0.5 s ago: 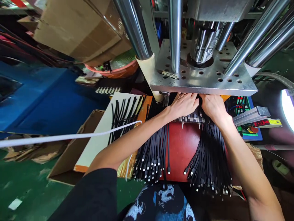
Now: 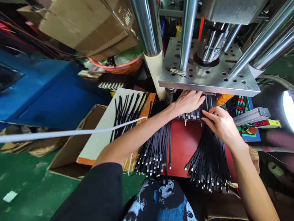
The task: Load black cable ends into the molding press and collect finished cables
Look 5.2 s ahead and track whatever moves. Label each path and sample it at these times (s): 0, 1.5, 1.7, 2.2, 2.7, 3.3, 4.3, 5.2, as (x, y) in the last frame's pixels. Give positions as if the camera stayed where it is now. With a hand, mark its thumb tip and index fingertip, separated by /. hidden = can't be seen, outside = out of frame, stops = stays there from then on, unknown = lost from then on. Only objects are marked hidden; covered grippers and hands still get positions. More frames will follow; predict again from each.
short flat black cable with metal plug: (170, 146) (170, 146) (170, 153) (192, 153) (188, 162) (194, 159) (194, 163) (213, 106)
short flat black cable with metal plug: hidden hidden hidden hidden (190, 156) (200, 157) (197, 159) (214, 107)
left hand: (204, 97)/(202, 95) (165, 174)/(169, 162) (175, 163)/(179, 158) (198, 162)/(198, 167) (193, 159)/(194, 163) (191, 188)/(189, 196) (212, 155)/(204, 152) (203, 123)/(210, 117)
right hand: (205, 119)/(203, 112) (178, 169)/(177, 173) (186, 179)/(188, 187) (210, 168)/(208, 165) (200, 182)/(206, 189) (196, 164)/(193, 162) (194, 158)/(194, 162) (208, 102)/(211, 107)

